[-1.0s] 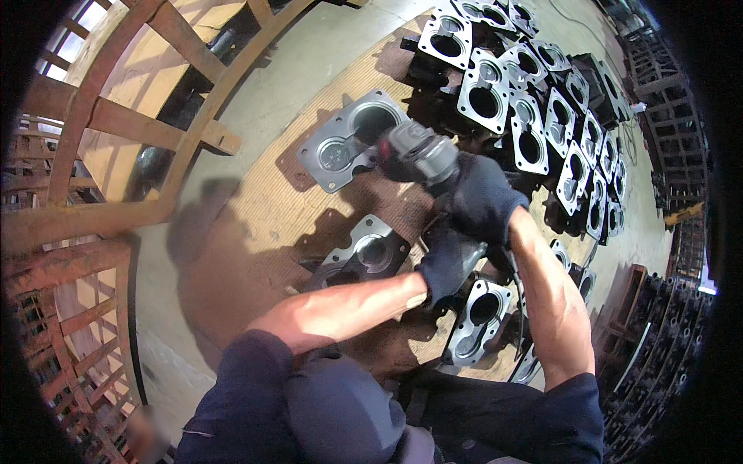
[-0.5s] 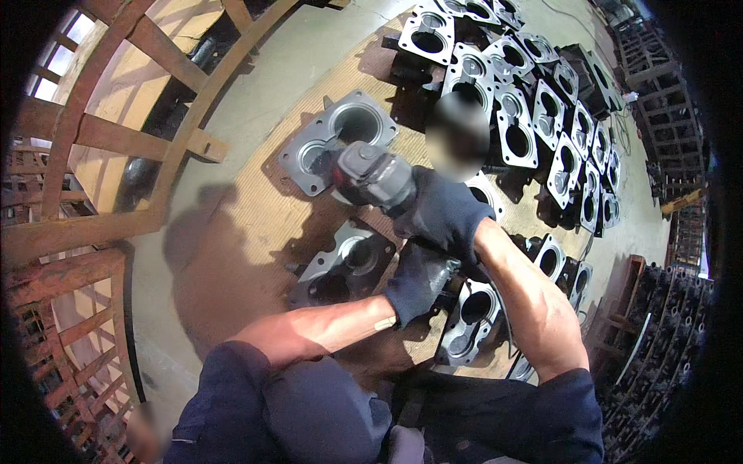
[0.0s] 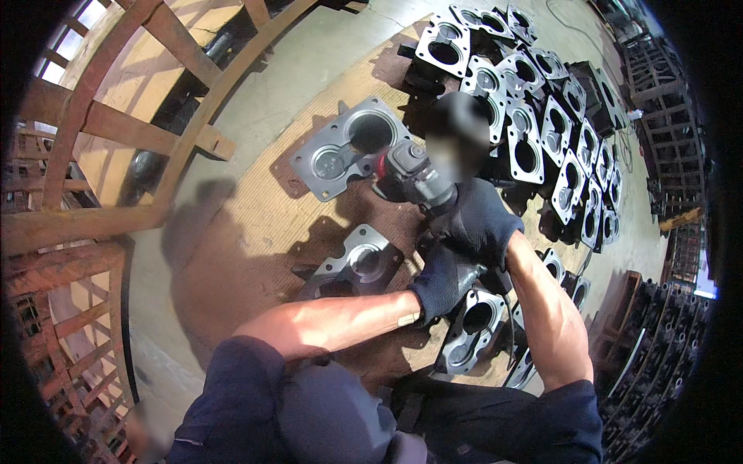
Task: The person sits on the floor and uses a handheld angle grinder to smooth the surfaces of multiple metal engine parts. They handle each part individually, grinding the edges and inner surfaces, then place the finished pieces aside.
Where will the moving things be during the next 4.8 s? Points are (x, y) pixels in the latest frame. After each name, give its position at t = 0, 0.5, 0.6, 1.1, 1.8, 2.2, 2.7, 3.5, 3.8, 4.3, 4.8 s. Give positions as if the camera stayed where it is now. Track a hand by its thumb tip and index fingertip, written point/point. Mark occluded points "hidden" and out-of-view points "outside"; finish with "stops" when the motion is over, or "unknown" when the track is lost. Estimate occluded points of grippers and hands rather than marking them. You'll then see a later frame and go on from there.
angle grinder: (434, 193) (432, 150) (438, 165) (412, 150) (458, 155) (520, 163) (497, 180) (452, 167) (411, 170) (396, 161) (433, 167)
metal engine casting with two bores: (351, 147) (351, 147) (351, 147) (351, 147) (351, 147) (350, 152) (381, 152) (367, 149) stops
left hand: (485, 259)/(485, 249) (483, 236)/(480, 222) (489, 238)/(490, 224) (465, 220)/(468, 214) (447, 222)/(444, 209) (338, 149)/(330, 151) (364, 168)/(349, 163) (449, 263)/(439, 236) (460, 255)/(461, 238) (450, 239)/(451, 227) (484, 252)/(484, 239)
right hand: (435, 211)/(443, 197) (429, 171)/(437, 155) (433, 188)/(442, 167) (412, 180)/(416, 154) (440, 184)/(442, 167) (503, 193)/(507, 178) (482, 211)/(488, 200) (442, 194)/(443, 176) (398, 199)/(399, 183) (387, 194)/(394, 174) (429, 196)/(427, 178)

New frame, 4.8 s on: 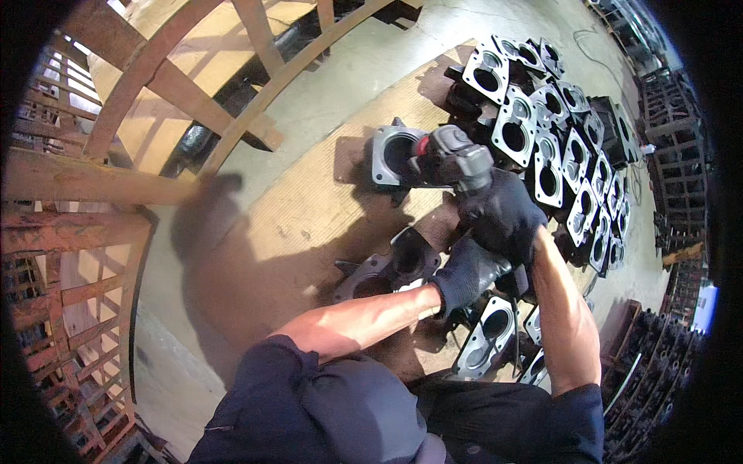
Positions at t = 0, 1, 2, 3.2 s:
angle grinder: (472, 182) (608, 290) (564, 403) (535, 392)
metal engine casting with two bores: (418, 158) (418, 158) (418, 158) (405, 146)
left hand: (510, 261)/(510, 251) (555, 361)/(555, 340) (549, 148)/(561, 135) (405, 178)/(401, 146)
right hand: (469, 208)/(467, 191) (595, 317)/(605, 292) (559, 405)/(559, 402) (578, 376)/(584, 370)

